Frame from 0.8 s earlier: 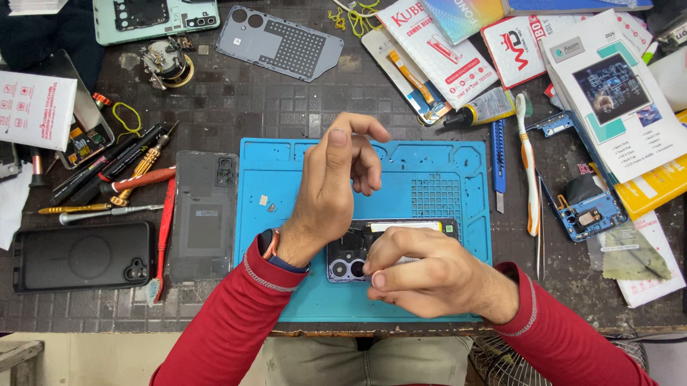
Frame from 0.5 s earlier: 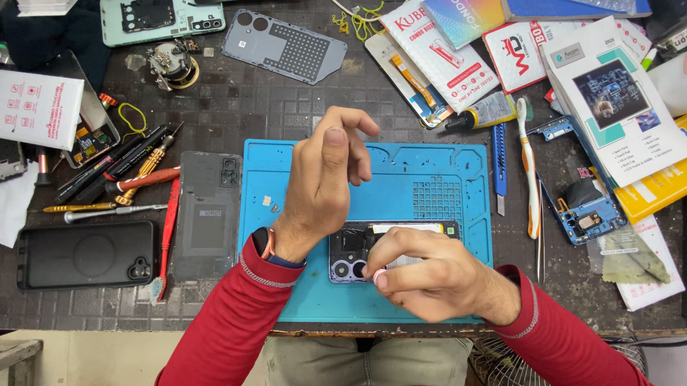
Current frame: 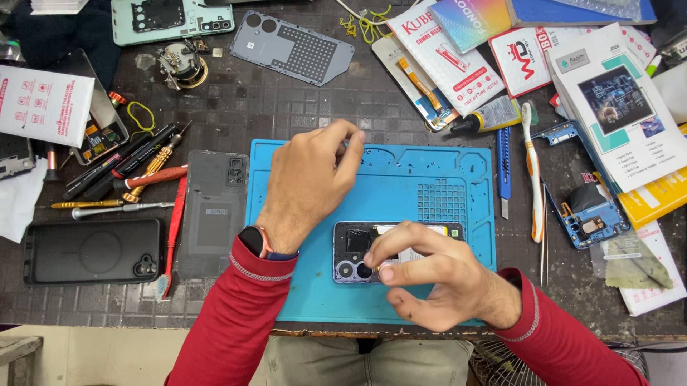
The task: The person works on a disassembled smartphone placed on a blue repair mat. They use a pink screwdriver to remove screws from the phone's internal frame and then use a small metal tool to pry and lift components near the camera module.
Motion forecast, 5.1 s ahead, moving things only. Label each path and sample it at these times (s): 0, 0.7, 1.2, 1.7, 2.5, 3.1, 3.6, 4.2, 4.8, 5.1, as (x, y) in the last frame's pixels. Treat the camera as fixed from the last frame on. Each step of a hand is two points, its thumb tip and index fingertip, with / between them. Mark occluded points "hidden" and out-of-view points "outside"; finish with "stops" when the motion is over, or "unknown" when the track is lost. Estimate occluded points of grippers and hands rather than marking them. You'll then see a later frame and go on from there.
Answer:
pink precision screwdriver: (384, 274) (391, 292) (383, 290) (380, 286) (380, 285) (379, 283) (385, 288) (374, 290) (365, 305) (361, 271)
left hand: (359, 136)/(355, 139) (374, 165)/(369, 158) (374, 164)/(363, 160) (369, 148)/(361, 143) (369, 156)/(368, 148) (372, 151)/(363, 149) (364, 133)/(356, 135) (352, 127)/(362, 154) (344, 130)/(358, 157) (344, 130)/(358, 156)
right hand: (387, 293)/(391, 275) (382, 300)/(384, 289) (383, 297)/(380, 289) (385, 296)/(381, 284) (384, 296)/(382, 286) (384, 294)/(380, 284) (380, 305)/(379, 292) (375, 305)/(365, 301) (374, 300)/(352, 293) (383, 290)/(358, 280)

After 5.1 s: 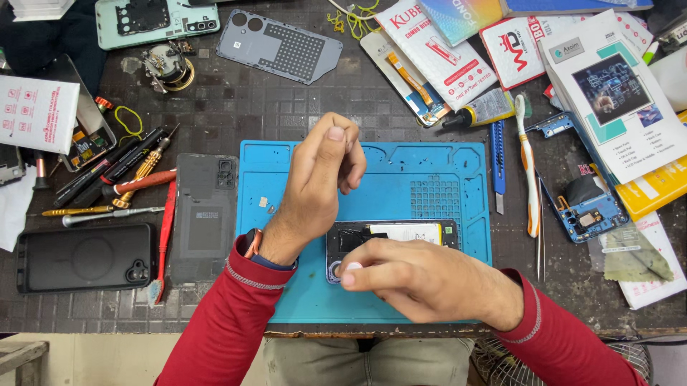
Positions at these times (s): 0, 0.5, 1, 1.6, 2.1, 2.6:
pink precision screwdriver: (354, 269) (392, 234) (515, 175) (509, 177) (509, 194) (510, 192)
left hand: (334, 126)/(350, 152) (344, 132)/(358, 161) (399, 173)/(405, 195) (403, 178)/(412, 199) (404, 178)/(414, 196) (392, 168)/(414, 193)
right hand: (377, 288)/(350, 278) (383, 266)/(391, 228) (462, 187)/(590, 155) (458, 187)/(558, 162) (454, 188)/(551, 182) (455, 188)/(556, 180)

